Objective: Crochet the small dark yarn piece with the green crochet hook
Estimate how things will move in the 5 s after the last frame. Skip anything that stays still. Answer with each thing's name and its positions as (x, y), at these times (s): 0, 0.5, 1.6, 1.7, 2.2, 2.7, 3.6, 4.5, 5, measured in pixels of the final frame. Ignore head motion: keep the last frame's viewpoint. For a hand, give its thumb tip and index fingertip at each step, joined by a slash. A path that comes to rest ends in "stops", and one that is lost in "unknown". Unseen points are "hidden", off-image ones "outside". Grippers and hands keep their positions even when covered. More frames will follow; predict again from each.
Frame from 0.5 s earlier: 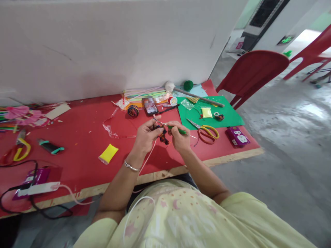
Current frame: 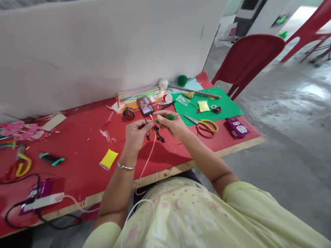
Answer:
green crochet hook: (167, 118) (139, 84) (139, 85) (139, 85) (140, 85) (140, 86) (158, 104) (155, 103) (165, 95)
small dark yarn piece: (157, 132) (140, 104) (137, 105) (137, 105) (137, 104) (136, 104) (140, 106) (150, 118) (151, 121)
left hand: (155, 123)/(154, 122) (134, 93)/(132, 100) (131, 93)/(130, 99) (131, 93)/(130, 99) (132, 93)/(131, 99) (131, 93)/(132, 100) (142, 103)/(134, 91) (148, 112)/(146, 98) (149, 119)/(150, 105)
right hand: (157, 117)/(154, 115) (140, 101)/(138, 100) (137, 96)/(137, 94) (136, 96)/(137, 94) (135, 96)/(137, 95) (135, 96)/(137, 96) (148, 98)/(145, 103) (154, 98)/(149, 109) (151, 105)/(159, 110)

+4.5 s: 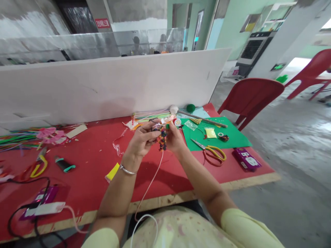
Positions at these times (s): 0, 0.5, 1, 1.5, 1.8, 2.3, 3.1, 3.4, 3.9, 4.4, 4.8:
green crochet hook: (168, 127) (177, 121) (182, 124) (173, 144) (180, 143) (183, 136) (178, 149) (178, 147) (188, 137) (186, 144) (177, 148)
small dark yarn piece: (162, 138) (163, 142) (163, 139) (163, 139) (162, 144) (163, 147) (163, 142) (164, 144) (167, 151) (168, 146) (165, 141)
left hand: (162, 134)/(161, 122) (162, 139)/(164, 128) (162, 138)/(164, 127) (164, 134)/(163, 125) (160, 139)/(163, 132) (162, 142)/(165, 138) (164, 137)/(166, 130) (163, 139)/(167, 133) (167, 146)/(171, 142) (170, 140)/(170, 134) (170, 139)/(166, 131)
right hand: (168, 123)/(162, 131) (165, 128)/(171, 133) (167, 128)/(173, 133) (164, 141)/(164, 134) (168, 143)/(165, 139) (169, 140)/(172, 143) (169, 146)/(163, 142) (170, 145)/(164, 140) (179, 140)/(176, 140) (176, 141)/(172, 139) (169, 144)/(165, 140)

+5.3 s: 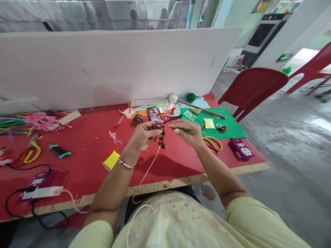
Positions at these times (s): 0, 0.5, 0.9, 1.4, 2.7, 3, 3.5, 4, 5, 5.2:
green crochet hook: (185, 130) (188, 130) (180, 132) (184, 129) (177, 136) (177, 139) (180, 133) (179, 129) stops
small dark yarn piece: (161, 138) (158, 140) (165, 134) (159, 141) (167, 137) (166, 135) (165, 134) (163, 134) (170, 129) (171, 129)
left hand: (164, 133)/(163, 123) (162, 134)/(163, 126) (168, 129)/(166, 119) (162, 136)/(162, 130) (169, 134)/(166, 121) (169, 135)/(165, 120) (162, 132)/(160, 119) (164, 126)/(163, 117) (165, 131)/(162, 114) (167, 133)/(163, 115)
right hand: (172, 131)/(170, 127) (177, 132)/(174, 129) (173, 128)/(170, 127) (174, 131)/(172, 128) (170, 134)/(168, 128) (167, 134)/(166, 131) (170, 127)/(169, 126) (167, 126)/(167, 127) (172, 122)/(166, 124) (172, 123)/(167, 125)

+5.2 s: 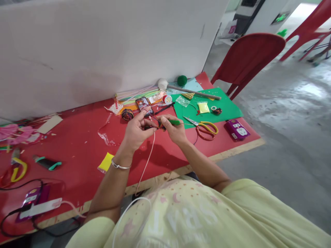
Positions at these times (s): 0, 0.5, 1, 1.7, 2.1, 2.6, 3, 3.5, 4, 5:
green crochet hook: (173, 122) (174, 122) (173, 123) (173, 125) (174, 126) (175, 129) (175, 129) (175, 132) (175, 132) (177, 124)
small dark yarn piece: (161, 124) (162, 125) (162, 126) (162, 127) (161, 127) (161, 126) (161, 126) (160, 127) (160, 127) (161, 132)
right hand: (161, 118)/(157, 119) (162, 118)/(157, 120) (162, 117)/(158, 118) (163, 118)/(157, 121) (163, 120)/(158, 122) (166, 123)/(161, 120) (167, 124)/(162, 121) (166, 126)/(161, 122) (166, 126)/(161, 123) (167, 123)/(162, 130)

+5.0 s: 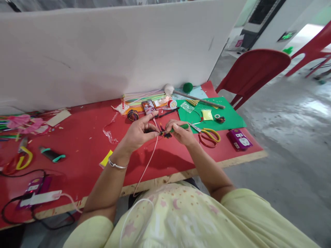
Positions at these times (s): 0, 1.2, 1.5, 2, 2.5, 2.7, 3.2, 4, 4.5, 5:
green crochet hook: (182, 127) (182, 138) (184, 126) (177, 134) (173, 133) (173, 133) (178, 130) (178, 129) (179, 132) (175, 134)
small dark yarn piece: (165, 134) (161, 129) (167, 134) (163, 129) (161, 127) (160, 129) (156, 135) (166, 137) (168, 134) (164, 131)
left hand: (161, 134)/(159, 112) (159, 130)/(158, 114) (161, 133)/(163, 118) (162, 127)/(157, 112) (162, 124)/(154, 110) (161, 122)/(156, 110) (156, 129)/(157, 117) (167, 130)/(167, 117) (166, 127)/(159, 110) (161, 123)/(157, 112)
right hand: (173, 126)/(167, 132) (168, 139)/(162, 134) (177, 126)/(168, 131) (168, 130)/(163, 125) (163, 130)/(160, 124) (164, 131)/(160, 124) (167, 131)/(162, 127) (175, 126)/(167, 127) (168, 126)/(167, 129) (170, 127)/(163, 132)

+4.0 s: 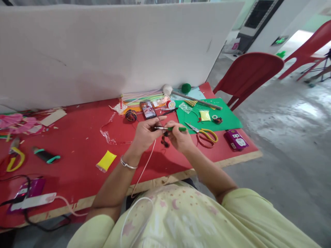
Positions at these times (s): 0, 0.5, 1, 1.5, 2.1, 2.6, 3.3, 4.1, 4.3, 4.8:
green crochet hook: (177, 130) (178, 133) (175, 134) (173, 127) (176, 126) (178, 126) (170, 139) (162, 123) (157, 119) (174, 131)
small dark yarn piece: (165, 138) (167, 134) (163, 131) (162, 137) (165, 139) (164, 136) (159, 131) (156, 131) (157, 131) (160, 138)
left hand: (167, 131)/(166, 118) (165, 127)/(159, 111) (160, 123)/(157, 112) (157, 136)/(161, 120) (156, 136)/(162, 122) (156, 134)/(161, 121) (158, 127)/(154, 116) (151, 123)/(148, 117) (151, 122)/(149, 117) (158, 124)/(153, 115)
right hand: (174, 127)/(166, 127) (168, 127)/(167, 130) (169, 128)/(162, 133) (168, 124)/(168, 134) (170, 126)/(168, 135) (169, 126)/(167, 133) (163, 134)/(159, 135) (157, 137)/(156, 125) (158, 135)/(156, 130) (160, 125)/(159, 132)

